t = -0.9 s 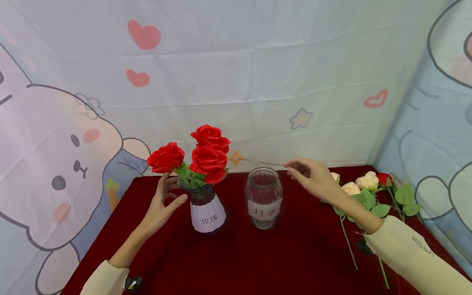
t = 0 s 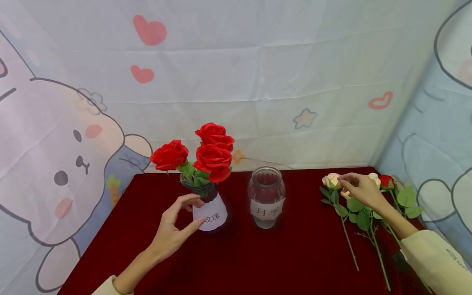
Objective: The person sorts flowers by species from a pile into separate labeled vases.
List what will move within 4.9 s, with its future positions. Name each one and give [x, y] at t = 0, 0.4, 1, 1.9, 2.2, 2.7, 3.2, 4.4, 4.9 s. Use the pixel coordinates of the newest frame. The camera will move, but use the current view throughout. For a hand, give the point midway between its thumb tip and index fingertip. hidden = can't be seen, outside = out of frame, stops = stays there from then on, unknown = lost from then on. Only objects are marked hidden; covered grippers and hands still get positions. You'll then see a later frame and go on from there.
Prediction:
peach rose with thin stem: [339, 206] [339, 206] [339, 206] [334, 203] [333, 190] [341, 153] [355, 134] [306, 149] [286, 159]
left hand: [203, 204] [227, 204] [246, 180] [260, 176] stops
right hand: [331, 179] [334, 187] [331, 196] [327, 198] [325, 182] [338, 151] [348, 133] [300, 148] [282, 164]

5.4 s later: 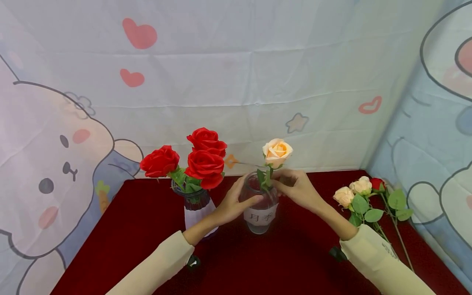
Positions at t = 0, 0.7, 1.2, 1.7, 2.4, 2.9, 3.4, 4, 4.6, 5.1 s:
peach rose with yellow center: [357, 220] [357, 220] [357, 220] [357, 220] [357, 220] [357, 220] [357, 220] [359, 220] [359, 213] [351, 181]
pale peach rose: [366, 205] [366, 205] [366, 205] [366, 205] [366, 205] [366, 205] [366, 205] [366, 205] [364, 197] [342, 202]
right hand: [266, 181] [268, 183] [295, 175] [318, 182] [338, 193] [349, 205] [357, 214] [351, 223] [352, 205] [345, 175]

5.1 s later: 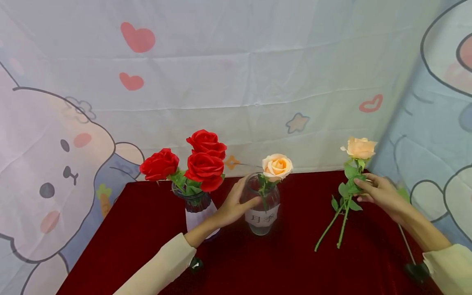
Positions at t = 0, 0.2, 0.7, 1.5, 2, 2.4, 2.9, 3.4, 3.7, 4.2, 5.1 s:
peach rose with yellow center: [353, 182] [349, 170] [345, 154] [336, 141] [312, 144] [298, 149] [282, 158] [278, 161] stops
right hand: [347, 175] [345, 166] [336, 151] [327, 138] [304, 143] [289, 149] [280, 167] [270, 176] [271, 177] [287, 179] [331, 194]

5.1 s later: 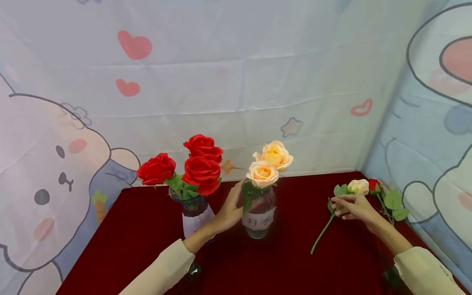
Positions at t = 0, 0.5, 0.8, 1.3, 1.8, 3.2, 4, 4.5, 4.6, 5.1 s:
pale peach rose: [337, 206] [337, 206] [334, 204] [336, 201] [339, 187] [329, 147] [299, 157] [284, 172] [283, 174] [276, 177]
right hand: [326, 196] [335, 201] [332, 201] [330, 199] [336, 180] [324, 146] [286, 167] [271, 180] [270, 182] [265, 188]

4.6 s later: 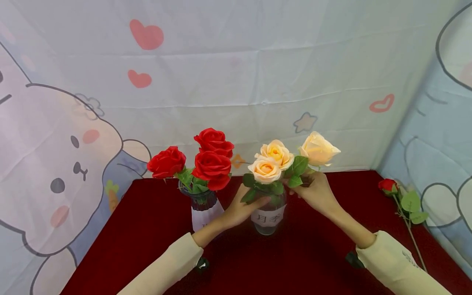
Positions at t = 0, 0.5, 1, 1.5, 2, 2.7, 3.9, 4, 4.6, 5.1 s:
red rosebud with long stem: [402, 212] [402, 212] [402, 212] [402, 212] [402, 212] [405, 213] [404, 201] [404, 193] [402, 169] [395, 163]
left hand: [268, 185] [266, 183] [264, 186] [241, 194] [216, 209] [184, 189] [200, 189] stops
right hand: [281, 179] [275, 185] [284, 184] [321, 187] [350, 187] [388, 191] [393, 192] [391, 185] [397, 162] [389, 156]

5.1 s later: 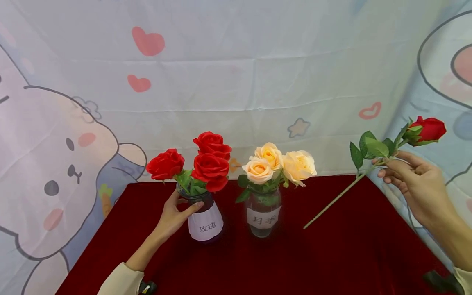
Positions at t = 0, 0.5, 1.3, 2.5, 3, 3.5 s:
red rosebud with long stem: [380, 159] [341, 164] [275, 164] [270, 133] [235, 147] [212, 160]
right hand: [376, 158] [336, 167] [268, 158] [269, 134] [235, 148] [215, 160]

